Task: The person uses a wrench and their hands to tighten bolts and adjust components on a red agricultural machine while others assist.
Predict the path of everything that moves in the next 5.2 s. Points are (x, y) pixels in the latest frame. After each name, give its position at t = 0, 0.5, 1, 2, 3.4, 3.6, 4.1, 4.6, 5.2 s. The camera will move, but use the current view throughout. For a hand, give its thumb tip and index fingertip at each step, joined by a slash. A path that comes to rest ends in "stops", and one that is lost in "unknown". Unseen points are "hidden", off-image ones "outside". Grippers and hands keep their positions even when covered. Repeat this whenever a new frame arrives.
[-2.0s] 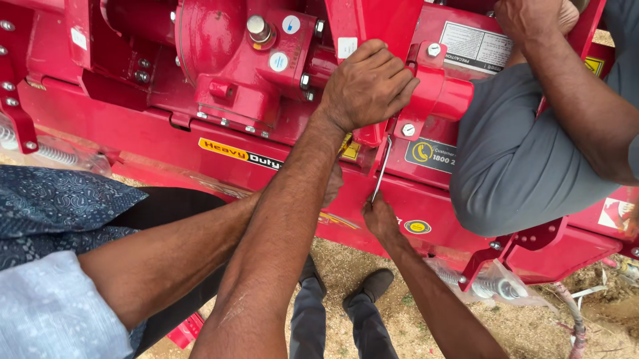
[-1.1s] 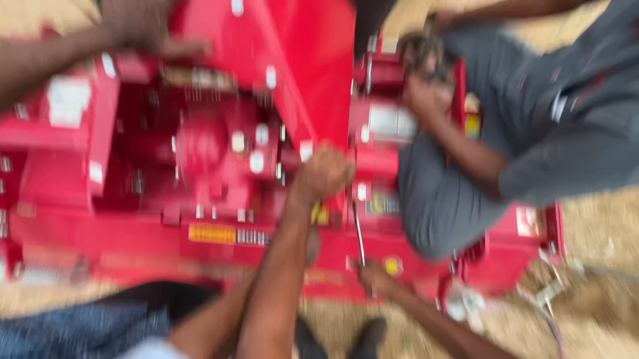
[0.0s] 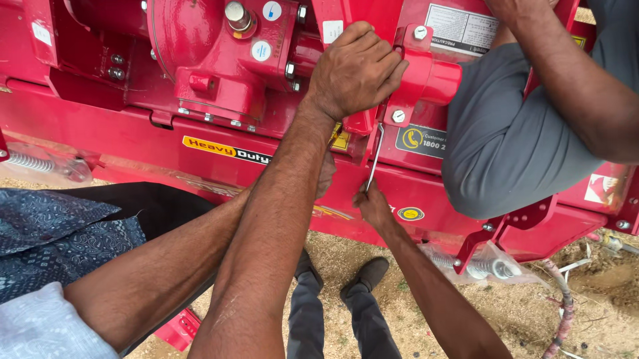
silver ring wrench: (374, 166) (373, 175) (381, 170) (376, 176) (376, 180) (379, 176) (392, 181) (393, 181) (377, 163)
left hand: (404, 65)/(390, 64) (404, 61)/(390, 62) (417, 61)/(396, 66) (408, 63)/(392, 65) (417, 62)/(398, 67) (421, 55)/(401, 60) (424, 58)/(403, 62) (414, 56)/(396, 59) (410, 61)/(395, 62)
right hand: (362, 194)/(362, 192) (365, 202)/(362, 199) (368, 190)/(373, 207) (366, 189)/(364, 189) (363, 195)/(367, 199) (364, 197)/(364, 212) (376, 204)/(380, 215) (376, 196)/(374, 198) (364, 185)/(367, 184)

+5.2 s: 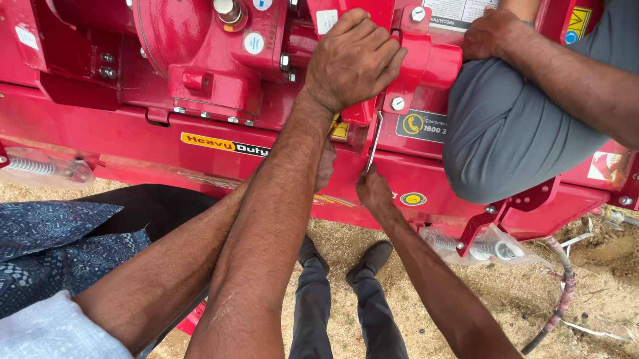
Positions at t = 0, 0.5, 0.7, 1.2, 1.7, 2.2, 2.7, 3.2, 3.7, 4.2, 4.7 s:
silver ring wrench: (372, 155) (372, 157) (373, 161) (379, 167) (377, 173) (379, 169) (378, 162) (389, 146) (374, 174) (369, 167) (361, 165)
left hand: (401, 52)/(386, 53) (403, 48)/(387, 48) (404, 46)/(386, 48) (417, 44)/(396, 50) (409, 50)/(389, 55) (405, 47)/(386, 50) (394, 50)/(380, 60) (405, 75)/(384, 87) (388, 73)/(372, 81) (388, 55)/(376, 57) (385, 58)/(370, 59)
right hand: (360, 177)/(364, 176) (363, 175)/(368, 176) (365, 184)/(368, 181) (365, 184)/(366, 199) (365, 196)/(364, 201) (369, 186)/(367, 182) (375, 150)/(374, 150) (446, 75)/(447, 71) (360, 184)/(361, 187) (361, 180)/(358, 180) (354, 176)/(352, 177)

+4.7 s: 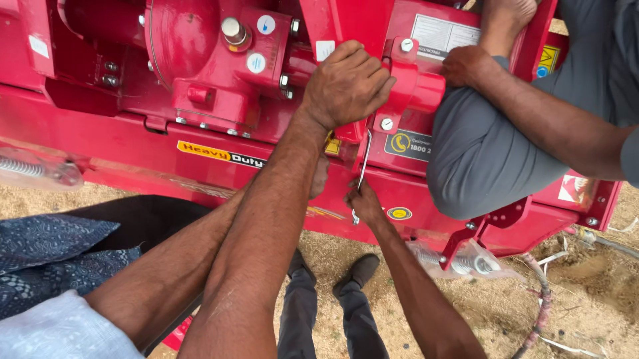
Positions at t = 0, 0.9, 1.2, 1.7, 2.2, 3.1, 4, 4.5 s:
silver ring wrench: (361, 177) (368, 185) (379, 186) (367, 173) (365, 173) (369, 181) (368, 179) (377, 242)
left hand: (391, 81)/(378, 82) (400, 82)/(384, 84) (395, 80)/(381, 81) (393, 82)/(379, 83) (394, 82)/(383, 80) (401, 79)/(383, 85) (401, 80)/(387, 80) (399, 88)/(391, 78)
right hand: (354, 187)/(353, 188) (358, 202)/(356, 206) (365, 198)/(362, 193) (358, 185)/(360, 183) (353, 191)/(357, 192) (352, 196)/(354, 206) (352, 195)/(353, 209) (365, 255)/(362, 260)

